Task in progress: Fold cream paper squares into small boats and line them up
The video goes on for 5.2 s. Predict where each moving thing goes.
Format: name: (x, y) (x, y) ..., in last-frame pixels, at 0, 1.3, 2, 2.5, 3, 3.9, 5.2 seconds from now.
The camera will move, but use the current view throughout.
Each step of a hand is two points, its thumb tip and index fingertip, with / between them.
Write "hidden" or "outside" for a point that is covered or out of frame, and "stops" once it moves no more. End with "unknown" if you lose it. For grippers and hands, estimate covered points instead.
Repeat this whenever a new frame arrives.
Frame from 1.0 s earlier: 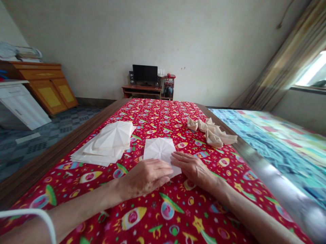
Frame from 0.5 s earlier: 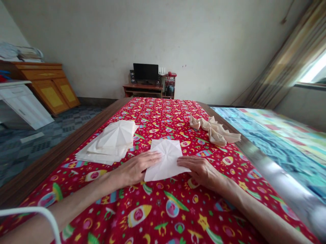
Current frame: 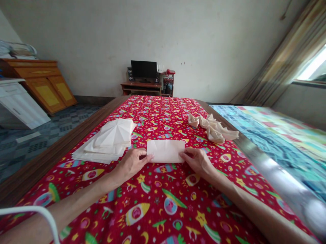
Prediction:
left hand: (152, 155)/(146, 164) (165, 165)/(170, 155) (166, 169)/(172, 158) (164, 170)/(169, 158) (163, 172)/(167, 159) (168, 177)/(172, 163) (152, 167)/(161, 153)
right hand: (181, 153)/(186, 162) (178, 149)/(182, 154) (178, 148)/(181, 153) (178, 152)/(177, 143) (178, 159)/(172, 153) (180, 172)/(176, 162) (167, 165)/(165, 165)

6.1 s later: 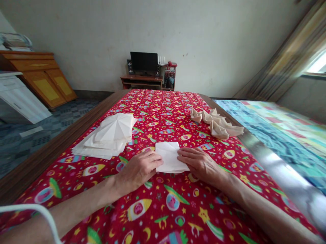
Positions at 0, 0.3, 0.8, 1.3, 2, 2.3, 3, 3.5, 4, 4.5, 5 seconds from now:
cream paper square: (169, 158) (169, 153) (168, 150) (168, 150) (167, 150) (168, 149) (168, 149) (168, 151) (169, 147) (174, 146) (175, 148)
left hand: (157, 166)/(166, 165) (160, 162)/(163, 162) (161, 151)/(154, 158) (162, 150)/(162, 141) (172, 171)/(177, 159) (172, 172)/(177, 157) (168, 167)/(169, 151) (159, 170)/(165, 161) (159, 154)/(164, 154) (167, 160)/(173, 154) (166, 157)/(162, 162)
right hand: (186, 165)/(176, 160) (185, 162)/(180, 162) (179, 151)/(183, 159) (179, 149)/(184, 156) (178, 161)/(171, 151) (176, 178)/(173, 155) (175, 154)/(174, 145) (180, 162)/(179, 157) (181, 149)/(184, 153) (180, 159)/(180, 163) (184, 162)/(183, 165)

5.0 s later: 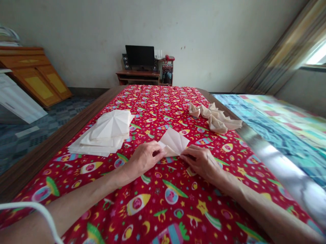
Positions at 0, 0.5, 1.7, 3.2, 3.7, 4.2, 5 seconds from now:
left hand: (164, 153)/(160, 157) (164, 153)/(158, 156) (162, 153)/(165, 143) (163, 150)/(159, 154) (163, 151)/(165, 145) (163, 162)/(175, 156) (142, 163)/(157, 162)
right hand: (182, 157)/(181, 159) (184, 168)/(176, 158) (182, 164)/(179, 162) (182, 165)/(177, 161) (183, 165)/(179, 162) (181, 164)/(177, 161) (181, 163)/(177, 161)

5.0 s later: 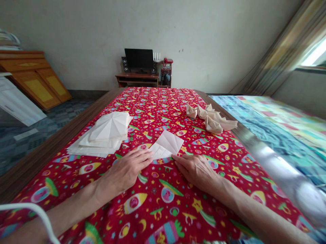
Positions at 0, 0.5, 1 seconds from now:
left hand: (139, 164)/(154, 162) (161, 161)/(168, 157) (157, 147)/(165, 148)
right hand: (178, 163)/(174, 161) (188, 146)/(178, 138) (179, 162)/(177, 163)

